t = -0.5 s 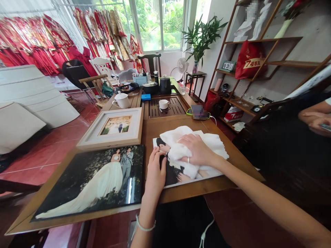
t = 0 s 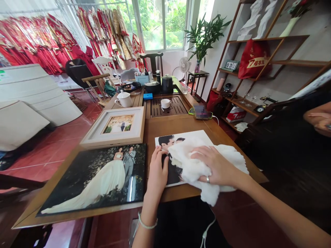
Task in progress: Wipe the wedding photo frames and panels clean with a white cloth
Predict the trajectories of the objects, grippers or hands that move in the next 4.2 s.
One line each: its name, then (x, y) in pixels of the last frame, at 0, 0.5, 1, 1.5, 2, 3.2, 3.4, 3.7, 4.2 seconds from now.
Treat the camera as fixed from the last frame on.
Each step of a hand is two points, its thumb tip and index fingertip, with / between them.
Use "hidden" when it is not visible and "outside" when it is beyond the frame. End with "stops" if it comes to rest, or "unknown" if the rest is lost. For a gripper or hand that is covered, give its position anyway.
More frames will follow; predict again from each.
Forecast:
white cloth: (206, 165) (188, 139) (196, 164) (193, 159) (176, 142) (224, 164) (212, 150) (205, 135) (214, 154)
left hand: (166, 158)/(168, 155) (166, 157)/(169, 155) (166, 159)/(168, 151) (166, 158)/(167, 151) (157, 145)/(155, 140) (176, 164)/(167, 149) (175, 164)/(169, 149) (170, 161)/(163, 146) (169, 161)/(164, 147)
right hand: (196, 176)/(190, 161) (173, 143)/(174, 131) (183, 180)/(177, 163) (180, 169)/(177, 153) (161, 149)/(162, 138) (205, 166)/(202, 152) (199, 152)/(198, 140) (192, 136)/(192, 126) (200, 161)/(198, 148)

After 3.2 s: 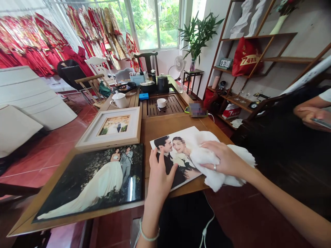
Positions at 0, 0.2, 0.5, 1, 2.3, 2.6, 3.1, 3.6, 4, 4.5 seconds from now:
white cloth: (220, 160) (209, 147) (201, 132) (210, 151) (211, 164) (212, 164) (198, 136) (206, 159) (210, 163) (201, 136)
left hand: (174, 162)/(165, 148) (173, 162)/(166, 148) (167, 159)/(160, 145) stops
right hand: (201, 163)/(199, 150) (196, 149)/(195, 138) (189, 134)/(189, 124) (197, 158)/(195, 145) (196, 173)/(191, 157) (198, 173)/(193, 158) (183, 138)/(185, 128) (188, 166)/(185, 152) (195, 170)/(190, 155) (185, 138)/(187, 128)

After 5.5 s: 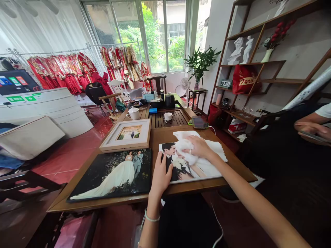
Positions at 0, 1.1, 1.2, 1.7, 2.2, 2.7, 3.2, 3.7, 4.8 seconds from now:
white cloth: (195, 147) (202, 150) (200, 147) (204, 172) (197, 148) (197, 161) (197, 152) (182, 158) (185, 147)
right hand: (182, 151)/(183, 140) (187, 152)/(189, 141) (186, 148)/(187, 137) (188, 178)/(185, 162) (185, 152)/(185, 141) (183, 170)/(181, 155) (187, 160)/(184, 147) (175, 166)/(172, 153) (174, 151)/(173, 140)

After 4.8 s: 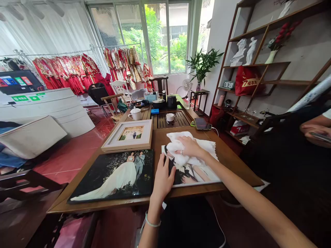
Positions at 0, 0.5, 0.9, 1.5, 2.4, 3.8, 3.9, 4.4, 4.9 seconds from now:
white cloth: (187, 149) (193, 172) (181, 152) (174, 160) (207, 146) (203, 146) (205, 149) (222, 174) (206, 148)
left hand: (172, 166)/(169, 155) (169, 165)/(171, 153) (168, 166)/(169, 155) (166, 164)/(162, 151) (168, 164)/(167, 154) (167, 164)/(169, 156) stops
right hand: (176, 153)/(176, 141) (188, 186)/(179, 169) (173, 161)/(169, 147) (167, 169)/(163, 158) (196, 150)/(194, 138) (191, 148)/(188, 140) (193, 152)/(190, 143) (205, 175)/(199, 163) (194, 150)/(192, 142)

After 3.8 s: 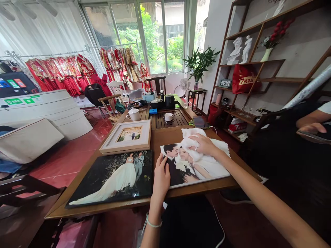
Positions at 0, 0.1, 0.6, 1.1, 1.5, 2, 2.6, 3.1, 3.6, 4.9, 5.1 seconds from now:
white cloth: (202, 145) (204, 147) (222, 172) (206, 147) (203, 158) (212, 153) (210, 170) (206, 148) (204, 174) (199, 175) (194, 161)
right hand: (190, 147)/(188, 139) (192, 151)/(189, 142) (205, 173)/(198, 162) (194, 150)/(191, 141) (195, 165)/(188, 155) (199, 157)/(195, 148) (200, 179)/(190, 168) (196, 154)/(192, 145) (193, 190)/(185, 172) (191, 189)/(182, 175) (181, 172)/(177, 159)

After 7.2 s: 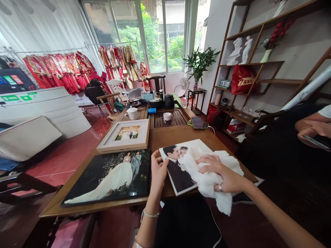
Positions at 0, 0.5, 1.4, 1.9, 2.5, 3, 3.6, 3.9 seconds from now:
white cloth: (212, 176) (215, 163) (227, 170) (227, 170) (221, 163) stops
white close-up wedding photo panel: (187, 164) (167, 156) (196, 141) (186, 151) (169, 157) (184, 161) stops
left hand: (170, 157)/(159, 151) (149, 145)/(138, 139) (163, 156)/(157, 151) (157, 161)/(154, 158) (145, 158)/(140, 156) (164, 157)/(159, 155) (169, 162)/(164, 159) (174, 165)/(163, 161)
right hand: (212, 186)/(200, 178) (208, 186)/(202, 165) (207, 148)/(214, 142) (201, 154)/(199, 148) (223, 160)/(224, 150) (218, 153)/(220, 139) (221, 154)/(222, 150) (220, 154)/(221, 151)

